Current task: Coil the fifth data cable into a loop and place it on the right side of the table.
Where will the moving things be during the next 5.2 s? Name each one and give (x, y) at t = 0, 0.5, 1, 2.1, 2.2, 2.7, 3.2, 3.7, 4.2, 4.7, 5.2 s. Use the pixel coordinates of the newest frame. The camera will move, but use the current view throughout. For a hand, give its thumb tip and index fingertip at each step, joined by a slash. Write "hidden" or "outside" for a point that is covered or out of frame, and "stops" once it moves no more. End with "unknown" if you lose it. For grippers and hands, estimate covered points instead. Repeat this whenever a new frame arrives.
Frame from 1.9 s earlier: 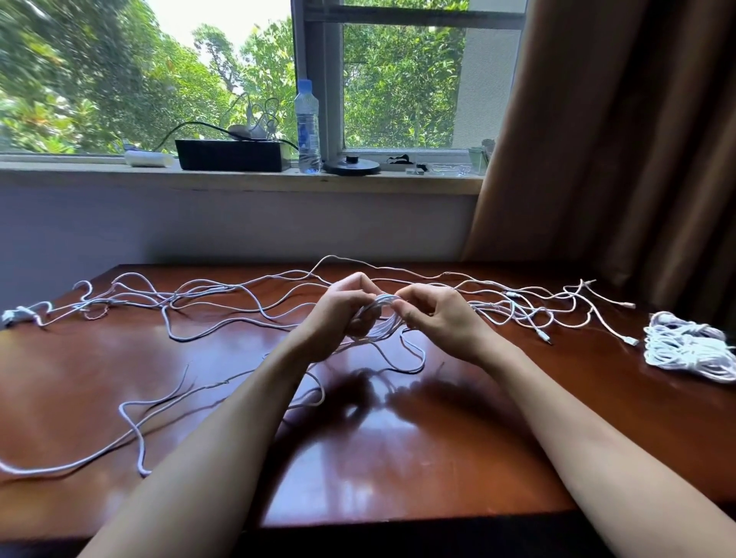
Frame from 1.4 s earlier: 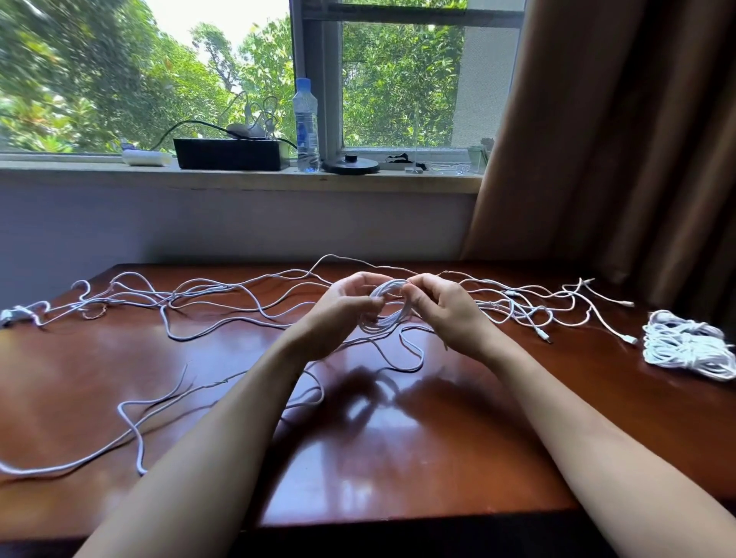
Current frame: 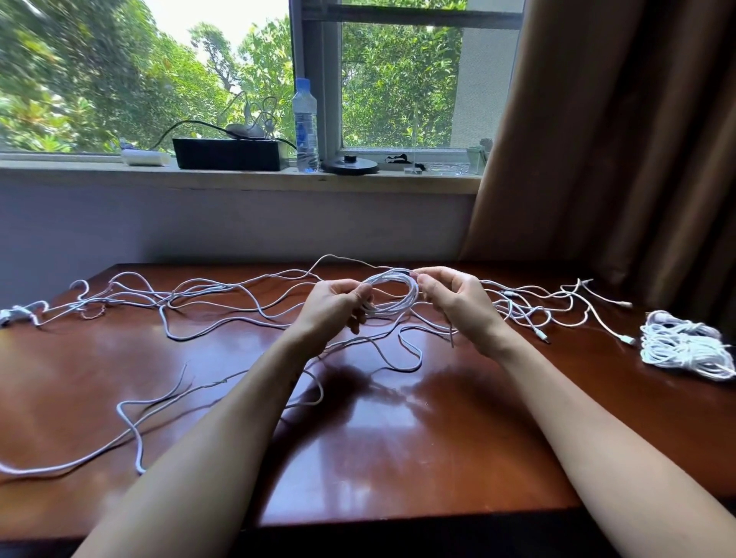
white data cable: (390, 293) (402, 300) (375, 287) (366, 294) (371, 296) (397, 304) (410, 305) (416, 308) (401, 277) (381, 287) (383, 303)
left hand: (368, 288)/(373, 303) (377, 292)/(383, 306) (350, 280)/(359, 292) (352, 279)/(354, 293) (357, 282)/(358, 297) (380, 288)/(390, 289) (388, 293)/(399, 294) (390, 297)/(403, 299) (372, 278)/(384, 279) (352, 279)/(364, 283) (364, 290)/(369, 295)
right hand: (420, 278)/(412, 278) (421, 282)/(429, 288) (392, 322)/(391, 318) (378, 313)/(375, 312) (383, 306)/(380, 305) (415, 275)/(407, 290) (425, 270)/(416, 286) (418, 275)/(415, 289) (402, 303)/(412, 311) (382, 320)/(386, 326) (399, 298)/(399, 302)

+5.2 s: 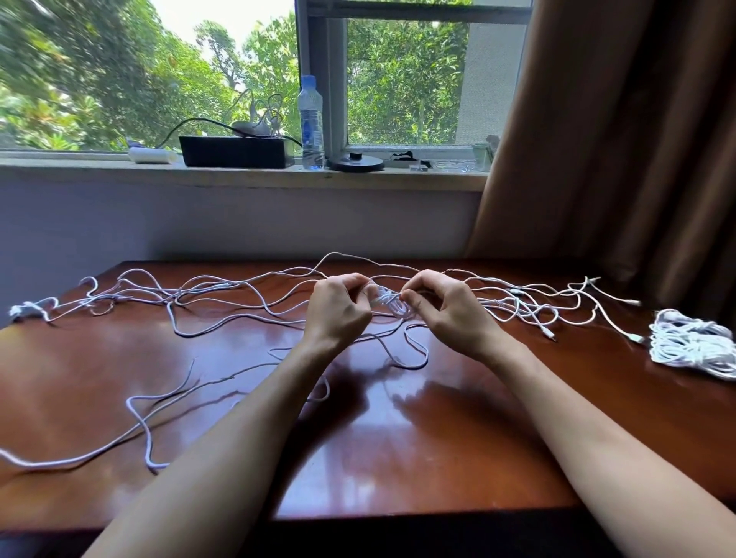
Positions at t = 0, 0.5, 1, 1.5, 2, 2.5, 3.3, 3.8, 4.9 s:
white data cable: (389, 300) (414, 320) (417, 307) (398, 270) (384, 274) (386, 274) (397, 275) (399, 280) (399, 285)
left hand: (370, 287)/(375, 292) (385, 304)/(400, 306) (389, 294)/(401, 297) (370, 271)/(383, 274) (362, 266)/(363, 279) (372, 263)/(370, 281) (374, 267)/(375, 280) (378, 270)/(378, 282) (378, 275)/(377, 286)
right hand: (405, 295)/(405, 299) (418, 286)/(416, 286) (416, 283)/(416, 288) (401, 293)/(391, 299) (396, 291)/(396, 290) (404, 275)/(401, 278) (399, 283)/(395, 300) (397, 289)/(394, 302) (419, 298)/(411, 286)

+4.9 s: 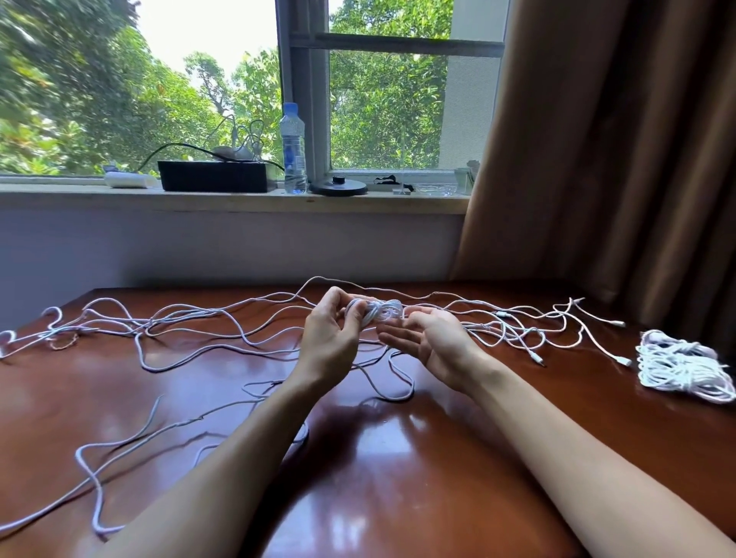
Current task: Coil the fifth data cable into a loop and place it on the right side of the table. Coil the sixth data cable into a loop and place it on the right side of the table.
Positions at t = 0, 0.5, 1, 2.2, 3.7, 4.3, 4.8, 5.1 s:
white data cable: (382, 312) (386, 334) (389, 332) (364, 322) (494, 337) (669, 375) (708, 385) (709, 383)
left hand: (360, 302)/(359, 314) (357, 317)/(361, 325) (360, 314)/(359, 326) (349, 305)/(344, 320) (476, 341)/(469, 336) (629, 377)/(621, 367) (671, 389)/(646, 377) (674, 388)/(643, 373)
right hand: (402, 324)/(394, 313) (398, 322)/(387, 324) (404, 300)/(402, 305) (385, 327)/(384, 309) (501, 334)/(500, 328) (653, 383)/(666, 373) (694, 391)/(704, 378) (695, 392)/(701, 373)

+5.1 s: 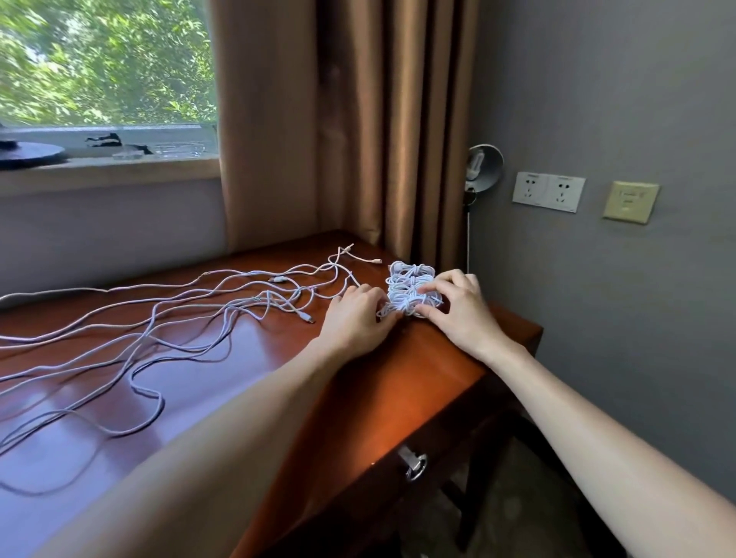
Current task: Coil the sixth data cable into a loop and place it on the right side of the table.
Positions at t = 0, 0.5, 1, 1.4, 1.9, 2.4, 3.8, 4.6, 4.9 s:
white data cable: (407, 304) (398, 308) (391, 312) stops
white data cable: (184, 320) (184, 320) (184, 320) (184, 320) (329, 267) (289, 247) (114, 283) (59, 294) (18, 300)
left hand: (402, 309)/(386, 302) (368, 308)/(360, 294) (308, 293)/(303, 287) (301, 277)/(301, 272) (305, 271)/(306, 265) (271, 258)/(272, 267) (43, 334)/(52, 340) outside outside
right hand: (417, 307)/(419, 290) (403, 301)/(399, 290) (355, 294)/(349, 287) (337, 274)/(333, 266) (337, 266)/(334, 262) (300, 247)/(289, 238) (124, 294)/(125, 297) (109, 322)/(84, 315) (104, 322)/(106, 318)

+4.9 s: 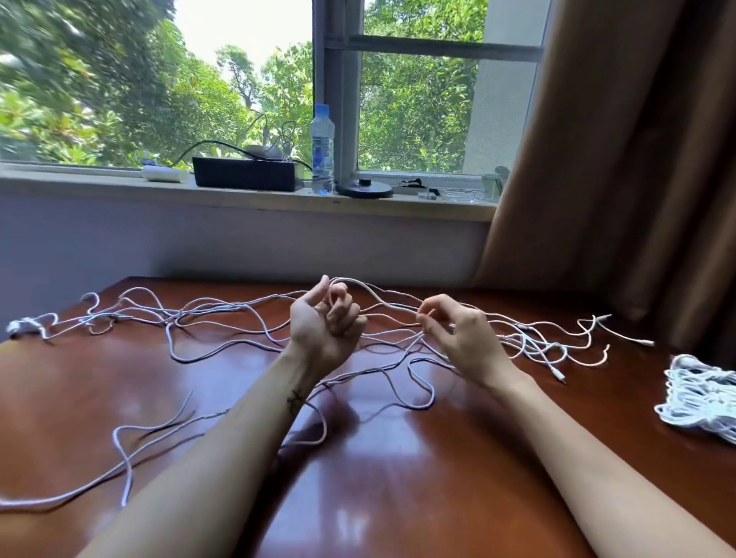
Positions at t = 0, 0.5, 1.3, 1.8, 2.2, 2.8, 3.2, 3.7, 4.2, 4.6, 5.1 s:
white data cable: (359, 284) (339, 307) (363, 315) (384, 322) (379, 292) (329, 303) (310, 300) (320, 295) (336, 299) (351, 311) (365, 315)
left hand: (333, 278)/(339, 296) (311, 274)/(335, 266) (360, 290)/(376, 310) (395, 328)/(380, 366) (373, 300)/(382, 350) (327, 280)/(344, 290) (296, 275)/(309, 262) (337, 276)/(350, 268) (363, 290)/(382, 309) (400, 328)/(389, 346) (383, 309)/(389, 362)
right hand: (418, 319)/(420, 316) (383, 357)/(376, 349) (408, 317)/(413, 313) (423, 301)/(417, 298) (433, 295)/(432, 300) (389, 337)/(388, 331) (374, 362)/(361, 360) (391, 343)/(391, 338) (399, 326)/(411, 321) (412, 310)/(435, 314) (427, 301)/(420, 300)

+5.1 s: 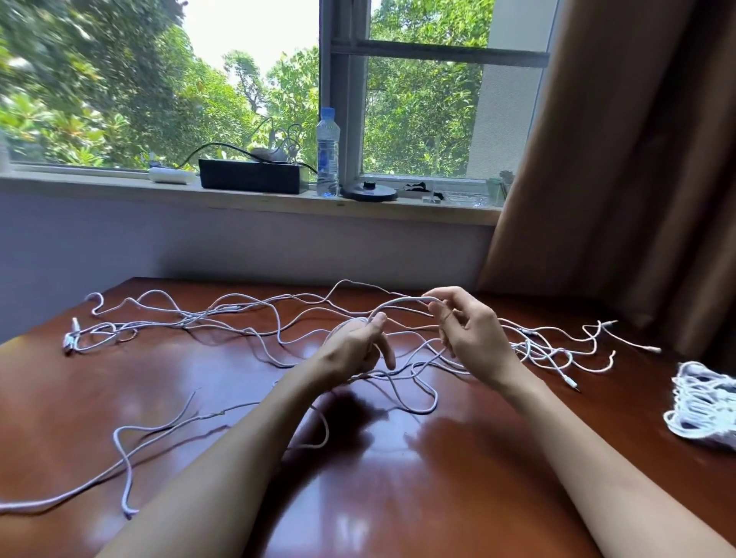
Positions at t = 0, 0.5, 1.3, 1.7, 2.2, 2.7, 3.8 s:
white data cable: (368, 318) (357, 320) (317, 297) (317, 295) (341, 299) (347, 313) (362, 321)
left hand: (386, 312)/(392, 366) (366, 296)/(382, 334) (321, 275)/(334, 279) (332, 280)/(349, 276) (366, 289)/(381, 289) (386, 333)/(383, 336) (370, 298)/(386, 345)
right hand: (431, 304)/(424, 303) (435, 310)/(429, 308) (385, 354)/(388, 352) (399, 333)/(385, 317) (404, 310)/(420, 298) (411, 314)/(429, 318) (426, 307)/(421, 307)

